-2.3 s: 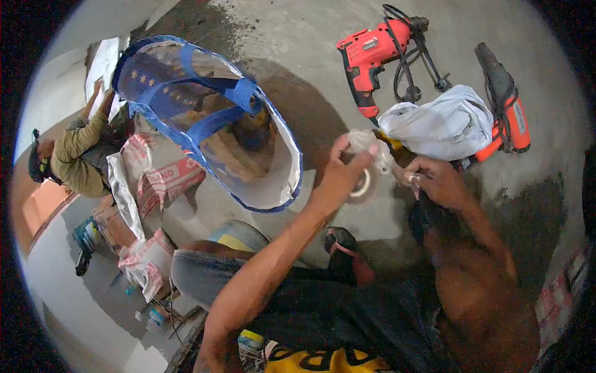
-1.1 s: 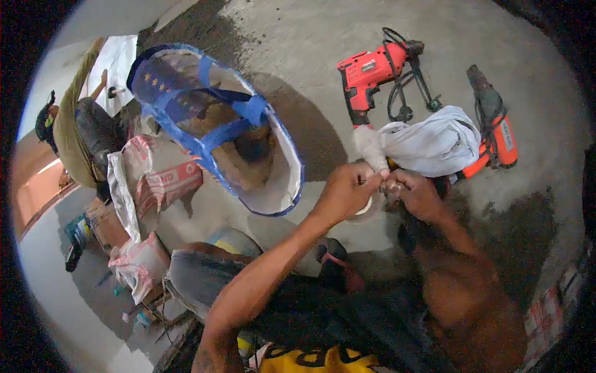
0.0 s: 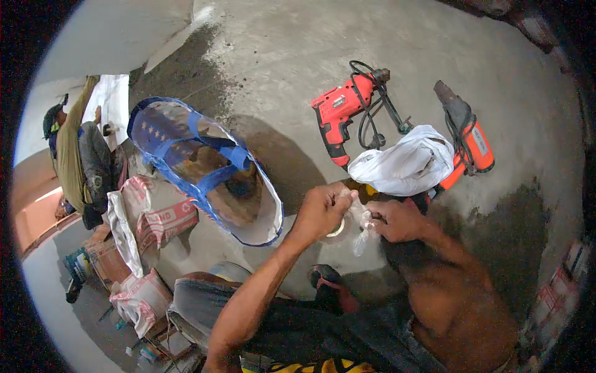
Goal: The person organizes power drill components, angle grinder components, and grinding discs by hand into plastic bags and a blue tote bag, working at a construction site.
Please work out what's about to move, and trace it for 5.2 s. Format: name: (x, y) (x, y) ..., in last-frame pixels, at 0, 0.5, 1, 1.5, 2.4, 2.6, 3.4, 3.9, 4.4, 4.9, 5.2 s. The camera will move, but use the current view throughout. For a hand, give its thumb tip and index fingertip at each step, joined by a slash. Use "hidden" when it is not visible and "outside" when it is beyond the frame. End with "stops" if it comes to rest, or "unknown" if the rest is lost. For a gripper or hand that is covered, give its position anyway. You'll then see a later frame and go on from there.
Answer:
blue tote bag: (205, 171) (205, 171) (205, 171) (205, 171) (205, 171) (219, 176) (205, 225) (212, 210) (228, 201) (224, 211) (236, 198)
small clear plastic bag of parts: (360, 219) (358, 208) (363, 205) (361, 195) (346, 213) (340, 209) (352, 220) stops
stack of grinding discs: (240, 182) (240, 182) (240, 182) (240, 182) (240, 182) (240, 182) (240, 182) (249, 195) (244, 198) (176, 194) (216, 172)
left hand: (353, 197)/(346, 206) (360, 206)/(355, 211) (363, 207)/(351, 220) (344, 204)/(342, 201) (194, 218)/(190, 198) (179, 254)/(173, 242) (148, 301)/(142, 289) (154, 303)/(141, 287) (151, 298)/(139, 281) (131, 279)/(135, 271) (158, 258)/(144, 254)
right hand: (367, 225)/(368, 217) (363, 221)/(362, 216) (366, 218)/(364, 211) (359, 214)/(354, 204) (346, 228)/(349, 209) (343, 226)/(344, 203) (263, 210)/(266, 203) (261, 203)/(245, 187) (232, 193)/(235, 182) (171, 196)/(184, 177) (209, 163)/(208, 147)

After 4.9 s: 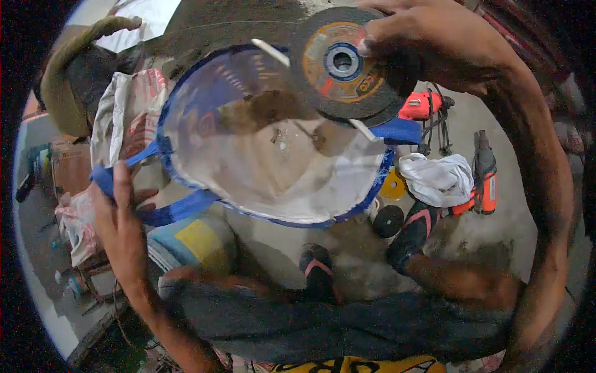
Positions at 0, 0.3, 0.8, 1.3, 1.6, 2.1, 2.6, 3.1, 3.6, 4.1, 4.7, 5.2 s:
blue tote bag: (275, 140) (306, 131) (307, 131) (319, 167) (315, 163) (321, 161) (320, 136) (312, 153) (318, 141) (327, 157) (336, 163) (319, 123)
stack of grinding discs: (346, 65) (367, 82) (373, 76) (318, 79) (291, 76) (265, 64) (324, 73) (299, 73) (281, 49) (299, 59) (280, 87) (223, 106)
left hand: (119, 170)/(122, 163) (198, 147)/(168, 134) (233, 125)/(199, 93) (289, 107)/(243, 86) (277, 97)/(223, 85) (190, 71)/(198, 79) (156, 71)/(168, 75) (215, 88)/(231, 87) (175, 68)/(175, 86) (216, 74)/(210, 90) (261, 62)/(237, 67) (193, 87)/(183, 56)
right hand: (372, 60)/(372, 58) (385, 69)/(366, 57) (393, 57)/(385, 59) (352, 68)/(331, 65) (323, 65)/(305, 67) (349, 42)/(313, 71) (359, 62)/(334, 67) (338, 34)/(313, 56) (371, 43)/(345, 42) (350, 29)/(326, 35) (300, 47)/(292, 42) (373, 72)/(391, 62)

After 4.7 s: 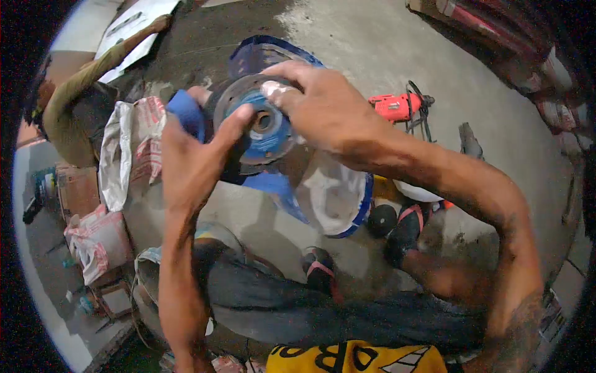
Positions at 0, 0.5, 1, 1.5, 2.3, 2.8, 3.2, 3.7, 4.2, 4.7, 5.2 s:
blue tote bag: (312, 173) (303, 138) (278, 133) (273, 138) (313, 123) (293, 138) (301, 229) (271, 196) (263, 196) (256, 196) (246, 187)
stack of grinding discs: (256, 123) (216, 139) (215, 165) (212, 161) (234, 166) (225, 171) (217, 193) (237, 127) (204, 182) (184, 227) (193, 205)
left hand: (240, 107)/(224, 108) (194, 127)/(182, 100) (202, 154)/(187, 104) (190, 148)/(181, 101) (223, 156)/(215, 118) (208, 166)/(201, 138) (205, 179)/(210, 123) (253, 123)/(247, 93) unknown
right hand: (268, 88)/(265, 80) (337, 92)/(355, 79) (345, 89)/(347, 90) (360, 96)/(347, 78) (438, 111)/(430, 89) (429, 100)/(418, 83) (405, 299)/(411, 279) (271, 287)/(267, 250) unknown

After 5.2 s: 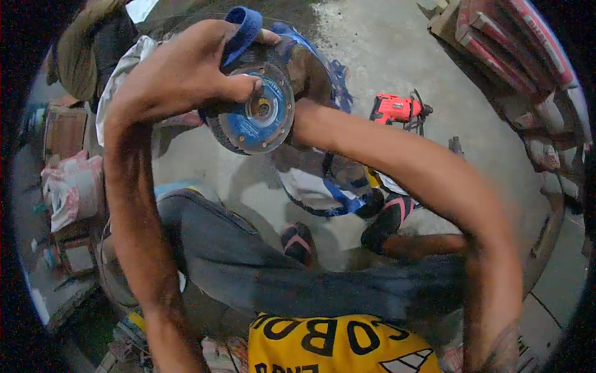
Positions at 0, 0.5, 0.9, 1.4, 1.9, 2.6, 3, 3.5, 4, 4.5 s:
blue tote bag: (312, 103) (304, 113) (296, 114) (293, 108) (285, 101) (280, 98) (296, 100) (275, 100) (272, 110) (299, 96)
stack of grinding discs: (254, 107) (217, 110) (215, 119) (214, 107) (205, 104) (215, 112) (278, 102) (285, 127) (293, 108) (301, 91)
black grinding disc: (371, 202) (371, 202) (371, 202) (371, 202) (371, 202) (371, 202) (371, 202) (371, 202) (364, 194) (348, 196)
left hand: (246, 88)/(264, 47) (227, 94)/(237, 54) (226, 92)/(233, 55) (207, 88)/(216, 54) (201, 85)/(208, 56) (268, 87)/(296, 46) (324, 100)/(335, 85) (307, 130)/(307, 130) (293, 101)/(298, 97) (243, 61)/(239, 55)
right hand: (301, 145)/(306, 136) (295, 157)/(300, 152) (291, 149)/(296, 144) (289, 126)/(294, 121) (316, 105)/(322, 96) (347, 123)/(348, 120) (370, 142)/(369, 139) (384, 199)/(375, 188) (366, 196)/(365, 184) (353, 192)/(355, 184)

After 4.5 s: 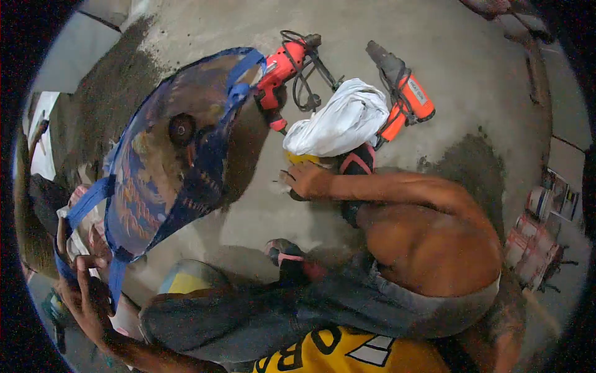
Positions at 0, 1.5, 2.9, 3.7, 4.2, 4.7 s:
blue tote bag: (177, 149) (194, 181) (247, 138) stops
black grinding disc: (298, 193) (218, 141) stops
left hand: (78, 259)/(77, 241) (93, 264)/(77, 242) (359, 159)/(354, 148) (353, 165)/(355, 150) (357, 166)/(355, 148) (346, 158)/(349, 145)
right hand: (297, 188)/(294, 179) (242, 188)/(236, 167) (384, 112)/(386, 112) (388, 114)/(390, 109) (369, 124)/(382, 111) (366, 121)/(374, 119)

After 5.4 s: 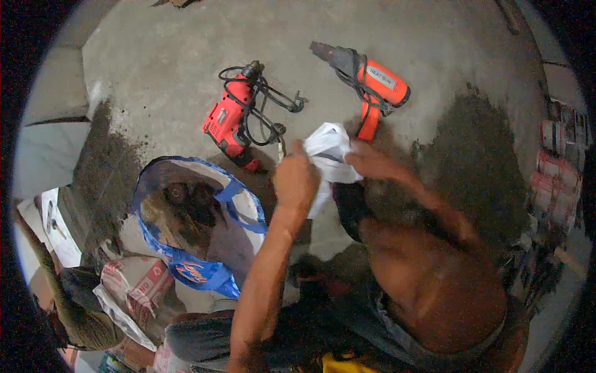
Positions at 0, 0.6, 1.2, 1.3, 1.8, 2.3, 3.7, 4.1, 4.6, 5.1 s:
blue tote bag: (198, 226) (198, 226) (198, 226) (198, 226) (198, 226) (198, 226) (198, 226) (198, 226) (198, 226) (191, 236)
white plastic bag: (329, 159) (352, 168) (323, 182) (324, 177) (299, 173) (244, 170) hidden hidden hidden hidden
left hand: (307, 165)/(297, 149) (361, 187)/(351, 156) (340, 192)/(336, 172) (336, 191)/(331, 172) (290, 187)/(285, 176) (220, 261)/(193, 240) (218, 288)/(192, 281) (208, 272)/(192, 259) (203, 290)/(184, 275) (217, 274)/(199, 262)
right hand: (342, 160)/(342, 156) (352, 175)/(352, 160) (332, 196)/(319, 158) (331, 190)/(321, 158) (319, 165)/(290, 157) (219, 162)/(216, 149) (304, 98)/(310, 86) (254, 146)/(258, 111) (297, 183)/(292, 174) (289, 176)/(284, 162)

